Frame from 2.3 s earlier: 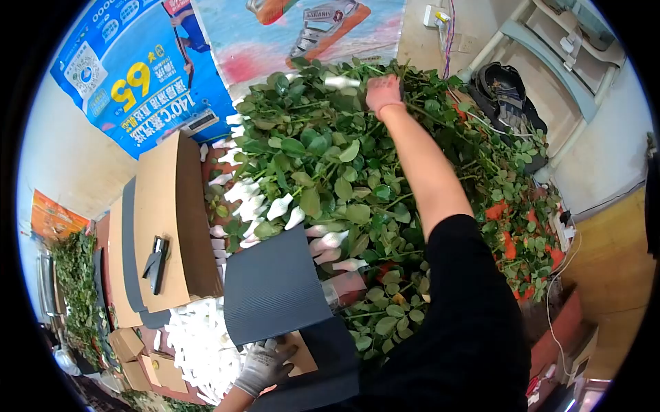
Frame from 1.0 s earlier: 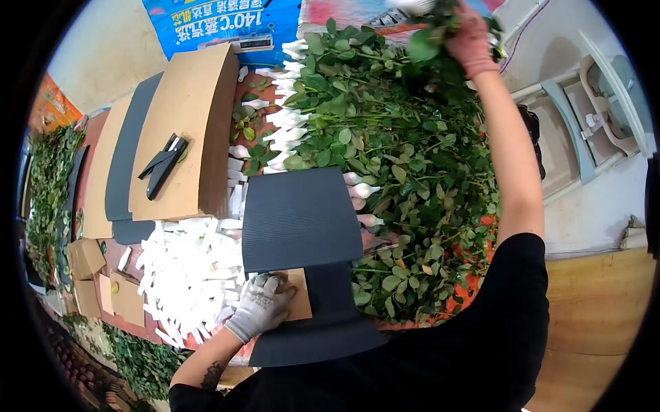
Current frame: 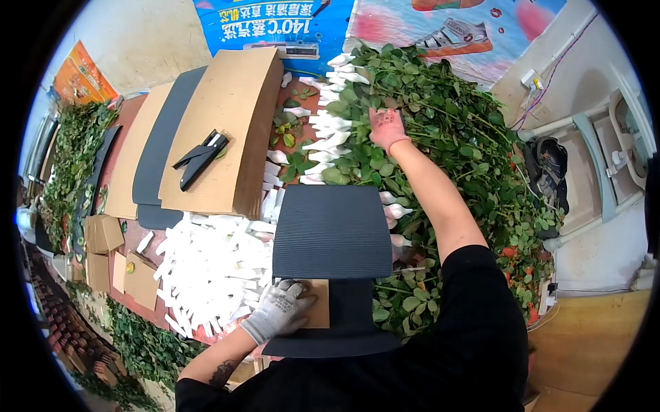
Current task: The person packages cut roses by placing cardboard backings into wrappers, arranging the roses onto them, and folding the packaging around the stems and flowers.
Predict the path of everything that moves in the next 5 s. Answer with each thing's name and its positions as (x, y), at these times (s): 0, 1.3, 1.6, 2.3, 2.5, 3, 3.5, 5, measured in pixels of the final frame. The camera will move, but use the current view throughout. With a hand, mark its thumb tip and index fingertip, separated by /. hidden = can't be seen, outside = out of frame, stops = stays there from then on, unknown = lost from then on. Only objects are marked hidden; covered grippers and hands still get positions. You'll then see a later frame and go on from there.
bunch of pink roses: (366, 126) (520, 143) (635, 187) (410, 317) (358, 309) (345, 294) (339, 303) (335, 295)
left hand: (305, 319)/(312, 298) (528, 139)/(527, 124) (401, 162)/(409, 96) (238, 321)/(251, 303) (249, 306)/(258, 287) (290, 286)/(294, 271) (295, 297)/(302, 282) (294, 314)/(295, 297)
right hand: (374, 128)/(372, 111) (512, 142)/(516, 117) (634, 189)/(640, 183) (430, 322)/(416, 292) (371, 313)/(356, 294) (368, 297)/(360, 278) (353, 298)/(343, 286) (353, 308)/(348, 302)

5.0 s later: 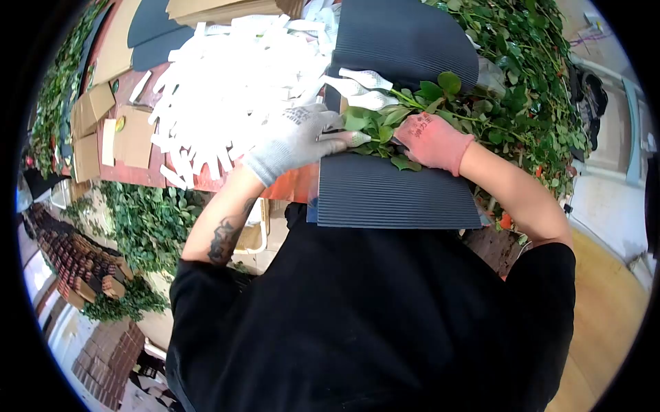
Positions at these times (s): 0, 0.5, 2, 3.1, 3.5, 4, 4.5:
left hand: (337, 141)/(337, 120) (345, 145)/(347, 130) (351, 143)/(357, 135) (345, 140)/(363, 135) (345, 137)/(360, 128) (349, 138)/(354, 135) (350, 137)/(355, 135)
right hand: (409, 145)/(401, 139) (399, 141)/(397, 134) (396, 129)/(380, 114) (390, 132)/(378, 119) (409, 116)/(398, 104) (390, 118)/(381, 110) (392, 116)/(379, 100)

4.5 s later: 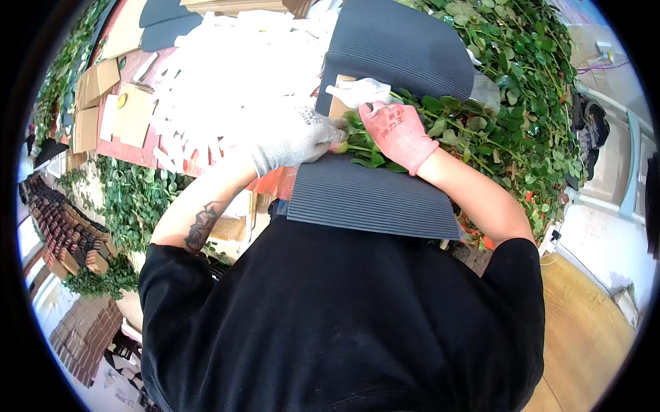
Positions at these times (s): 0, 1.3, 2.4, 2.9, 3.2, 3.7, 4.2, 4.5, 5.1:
bunch of pink roses: (373, 132) (376, 136) (369, 135) (371, 134) (367, 136) (377, 135) (382, 136) (386, 139) (398, 145)
long-stemmed pink rose: (392, 95) (392, 95) (392, 95) (392, 95) (392, 95) (392, 95) (398, 99) (417, 99) hidden
long-stemmed pink rose: hidden hidden hidden hidden hidden (392, 110) (405, 112) (424, 115) hidden
left hand: (333, 139)/(339, 138) (334, 141)/(339, 142) (289, 97)/(294, 92) (331, 148)/(345, 139) (331, 144)/(342, 139) (330, 124)/(353, 112) (341, 136)/(351, 114) (332, 132)/(352, 112) (336, 129)/(355, 116)
right hand: (379, 123)/(368, 106) (385, 127)/(384, 111) (380, 126)/(373, 110) (382, 127)/(373, 104) (373, 128)/(363, 111) (393, 123)/(390, 105) (409, 120)/(411, 104) (432, 125)/(435, 103) unknown

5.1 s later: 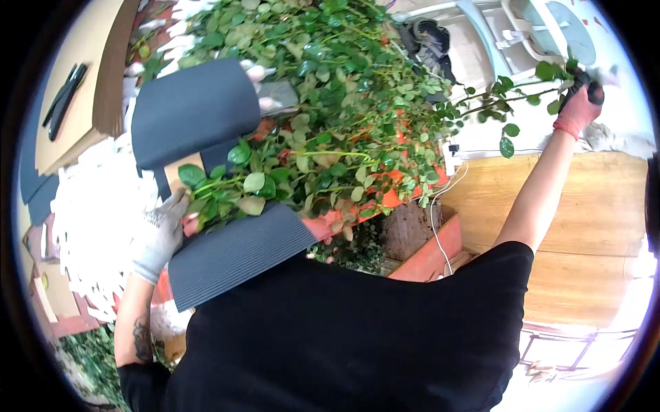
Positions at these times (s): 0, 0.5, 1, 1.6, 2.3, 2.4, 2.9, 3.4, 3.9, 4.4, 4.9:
bunch of pink roses: (232, 194) (230, 191) (228, 192) (226, 193) (217, 203) (214, 204) (218, 204) (216, 204) (217, 201) (227, 192) (226, 193)
long-stemmed pink rose: (572, 77) (198, 53) outside (248, 90) (221, 91) (221, 91) (221, 91) (221, 91) (221, 91) (220, 93) (420, 6)
long-stemmed pink rose: (572, 88) (213, 62) outside (240, 100) (203, 171) (204, 171) (196, 178) (188, 177) stops
white mesh bud sleeve: hidden hidden hidden hidden (179, 182) (180, 181) (170, 186) (155, 186) hidden hidden hidden
left hand: (179, 216)/(186, 196) (181, 221)/(186, 195) (179, 221)/(186, 198) (190, 222)/(185, 198) (179, 220)/(188, 194) (176, 217)/(183, 191) (154, 196)/(153, 190) (131, 200)/(131, 194) (193, 227)/(196, 207) (192, 219)/(185, 190) (193, 220)/(184, 191)
right hand: (579, 70)/(578, 64) (237, 44)/(220, 39) outside (287, 97)/(255, 60) (207, 177)/(192, 162) (209, 178)/(193, 165) (210, 177)/(197, 169) (207, 175)/(193, 171) (212, 173)/(189, 166) (200, 127)/(189, 108) (379, 40)/(359, 10)

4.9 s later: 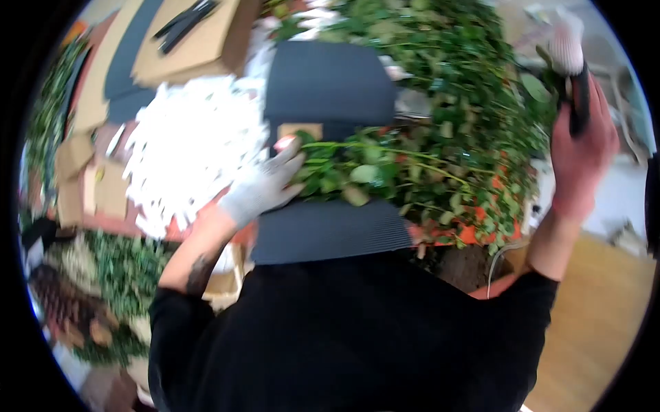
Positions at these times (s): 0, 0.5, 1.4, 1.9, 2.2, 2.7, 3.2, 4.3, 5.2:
bunch of pink roses: (340, 173) (328, 174) (326, 175) (322, 173) (320, 171) (314, 163) (316, 164) (316, 156) hidden
long-stemmed pink rose: (562, 77) (320, 128) (310, 131) (309, 132) (306, 130) (308, 130) (308, 130) (308, 130) hidden
black corrugated wrapper: (330, 118) (330, 118) (330, 118) (330, 118) (330, 118) (330, 118) (330, 118) (330, 118) (323, 196)
left hand: (297, 185)/(299, 155) (298, 185)/(298, 159) (230, 133)/(232, 126) (272, 143)/(295, 132) (269, 144)/(294, 133) (264, 159)/(296, 149) (283, 168)/(295, 151) (288, 172)/(294, 149) (272, 231)/(285, 202)
right hand: (530, 100)/(524, 68) (329, 143)/(314, 129) (327, 139)/(308, 128) (321, 147)/(318, 143) (322, 145)/(320, 141) (313, 176)/(316, 163) (314, 181)/(320, 170) (305, 189)/(307, 176) (336, 179)/(305, 149)

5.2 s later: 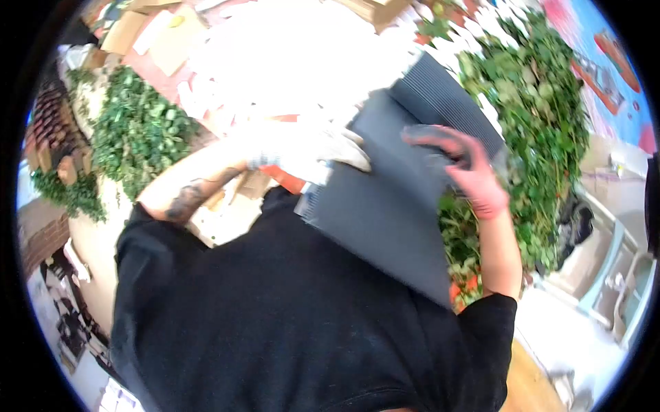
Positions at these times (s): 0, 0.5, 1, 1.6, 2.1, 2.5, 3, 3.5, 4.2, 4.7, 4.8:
black corrugated wrapper: (397, 185) (408, 163) (414, 171) (397, 172) (409, 176) (408, 170) (399, 169) (396, 179) (391, 186) (400, 171) (397, 170)
brown cardboard backing: (177, 38) (177, 38) (177, 38) (177, 38) (177, 42) (177, 41) (171, 53) (414, 116) (432, 171) (399, 149) (388, 141)
left hand: (341, 184)/(365, 167) (188, 74)/(180, 67) (209, 39)/(206, 24) outside (171, 70)/(157, 55) (169, 68)/(151, 58) (155, 73)/(149, 71) (374, 131)/(384, 119) (362, 222)/(388, 196) (368, 193)/(356, 180) (363, 189)/(353, 179)
right hand: (433, 181)/(423, 138) (389, 161)/(379, 138) (383, 163)/(378, 142) (379, 176)/(375, 153) (379, 166)/(381, 144) (379, 167)/(377, 141) (381, 163)/(376, 139) (379, 165)/(376, 143) (465, 185)/(446, 163) (414, 153)/(414, 154) (408, 148)/(408, 153)

